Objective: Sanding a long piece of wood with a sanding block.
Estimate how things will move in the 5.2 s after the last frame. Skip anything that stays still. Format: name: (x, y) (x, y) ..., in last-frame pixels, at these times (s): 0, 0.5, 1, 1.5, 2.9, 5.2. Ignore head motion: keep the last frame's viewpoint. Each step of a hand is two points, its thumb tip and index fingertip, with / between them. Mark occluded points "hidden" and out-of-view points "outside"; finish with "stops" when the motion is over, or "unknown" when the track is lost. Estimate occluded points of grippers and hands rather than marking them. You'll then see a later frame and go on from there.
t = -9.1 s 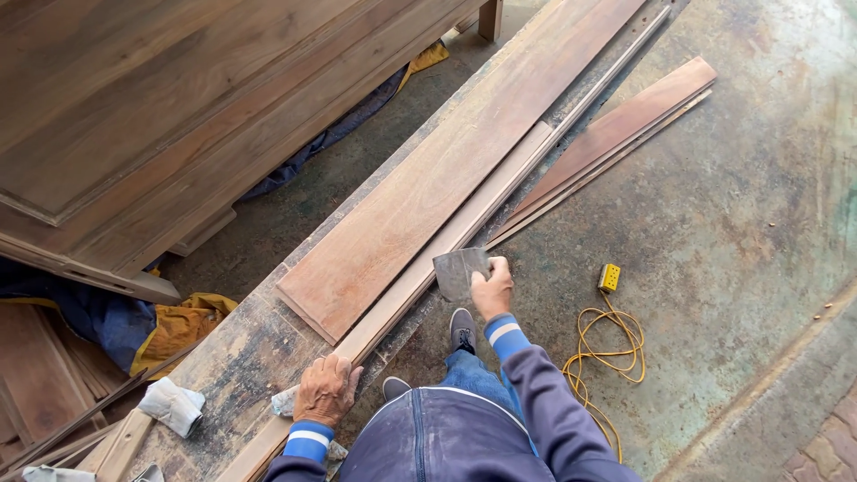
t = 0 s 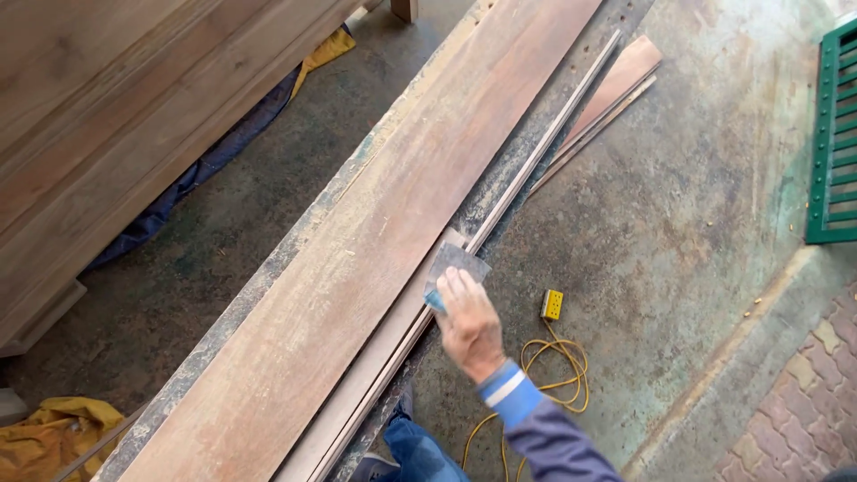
gray sanding pad: (455, 273) (484, 232) (489, 241) (415, 325) outside (521, 234)
long narrow grooved wood strip: hidden hidden (436, 337) (379, 383) (306, 478) hidden
right hand: (439, 286)/(444, 265) (464, 253)/(472, 241) (474, 268)/(482, 247) (412, 359)/(413, 335) outside (519, 238)/(522, 218)

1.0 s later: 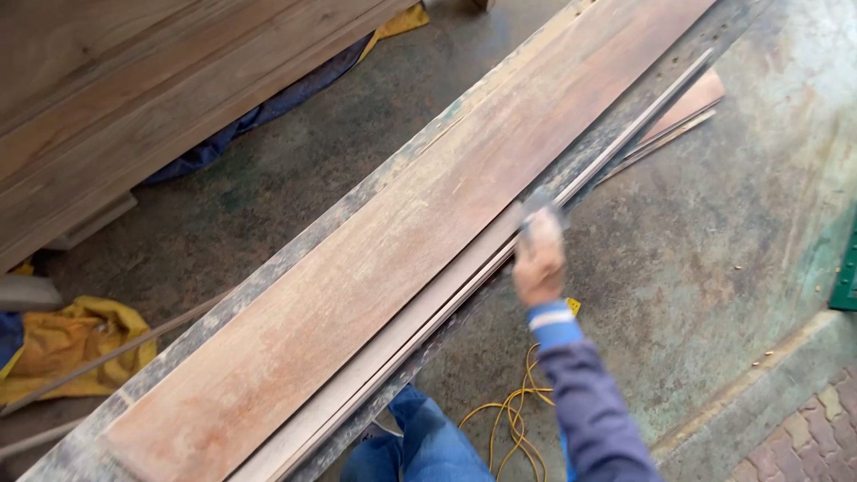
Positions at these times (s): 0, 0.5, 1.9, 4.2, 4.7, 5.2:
gray sanding pad: (538, 213) (453, 275) (258, 464) (566, 217) (570, 204) (571, 208)
long narrow grooved wood strip: (451, 305) (402, 326) (327, 389) hidden hidden (481, 290)
left hand: outside/(243, 479) outside outside unknown
right hand: (518, 236)/(530, 217) (443, 306)/(449, 284) (271, 481)/(261, 452) (563, 220)/(570, 202) (558, 219)/(562, 200) (558, 238)/(561, 204)

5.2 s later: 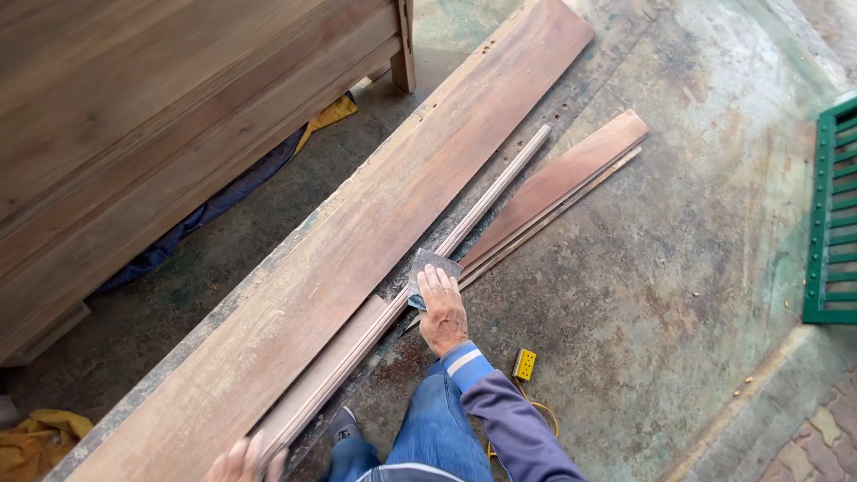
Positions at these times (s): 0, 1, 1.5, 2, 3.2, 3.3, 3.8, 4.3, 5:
gray sanding pad: (433, 273) (444, 239) (458, 234) (442, 236) (461, 222) (467, 219) (449, 251) (413, 281) (384, 287)
long narrow grooved wood strip: (345, 364) (313, 396) (309, 399) (296, 395) (307, 390) (308, 387) (304, 404) (282, 422) (277, 421)
rolled pale blue sandpaper: hidden (322, 401) (335, 401) (340, 393) (343, 402) (342, 403) (329, 409) (274, 421) (273, 417)
left hand: (302, 433)/(289, 420) (373, 345)/(355, 336) (372, 343)/(357, 334) (369, 333)/(347, 327) (357, 347)/(343, 340) (351, 353)/(343, 343) (365, 334)/(347, 344) (352, 361)/(324, 368) (343, 357)/(317, 364)
right hand: (424, 303)/(421, 271) (464, 260)/(429, 250) (481, 251)/(447, 251) (476, 257)/(438, 256) (482, 232)/(466, 236) (487, 226)/(475, 225) (456, 251)/(447, 252) (424, 279)/(403, 280) (388, 287)/(384, 282)

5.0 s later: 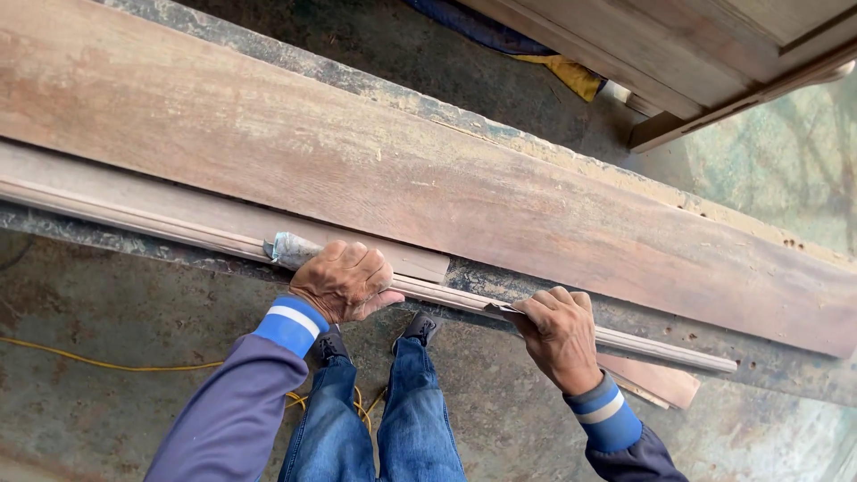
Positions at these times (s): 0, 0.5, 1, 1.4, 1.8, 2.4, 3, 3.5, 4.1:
gray sanding pad: (509, 312) (501, 316) (525, 324) (509, 317) (519, 332) (504, 327) (430, 309) (504, 326) (501, 338)
long narrow grooved wood strip: (295, 258) (297, 260) (294, 257) (298, 263) (298, 261) (299, 261) (298, 262) (256, 255) (217, 248)
rolled pale blue sandpaper: (296, 252) (295, 254) (290, 251) (287, 255) (287, 254) (286, 254) (292, 253) (226, 248) outside
left hand: (402, 298)/(380, 270) (401, 303)/(378, 274) (398, 301)/(375, 271) (396, 300)/(373, 270) (395, 301)/(372, 272) (395, 302)/(370, 272) (395, 306)/(375, 273) (339, 312)/(313, 269) (140, 238)/(136, 211)
right hand: (511, 317)/(516, 310) (500, 321)/(511, 323) (516, 327)/(535, 333) (513, 318)/(529, 324) (527, 337)/(518, 311) (512, 336)/(500, 306) (460, 320)/(443, 297) (487, 331)/(538, 305) (485, 330)/(529, 335)

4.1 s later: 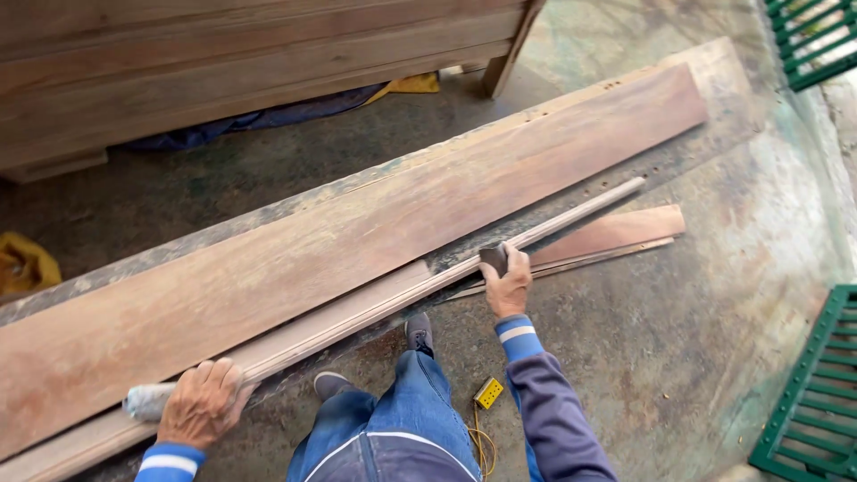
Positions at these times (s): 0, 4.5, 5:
gray sanding pad: (495, 260) (599, 143) (595, 147)
right hand: (484, 264)/(507, 244) (574, 161)/(580, 151) (572, 165)/(578, 153)

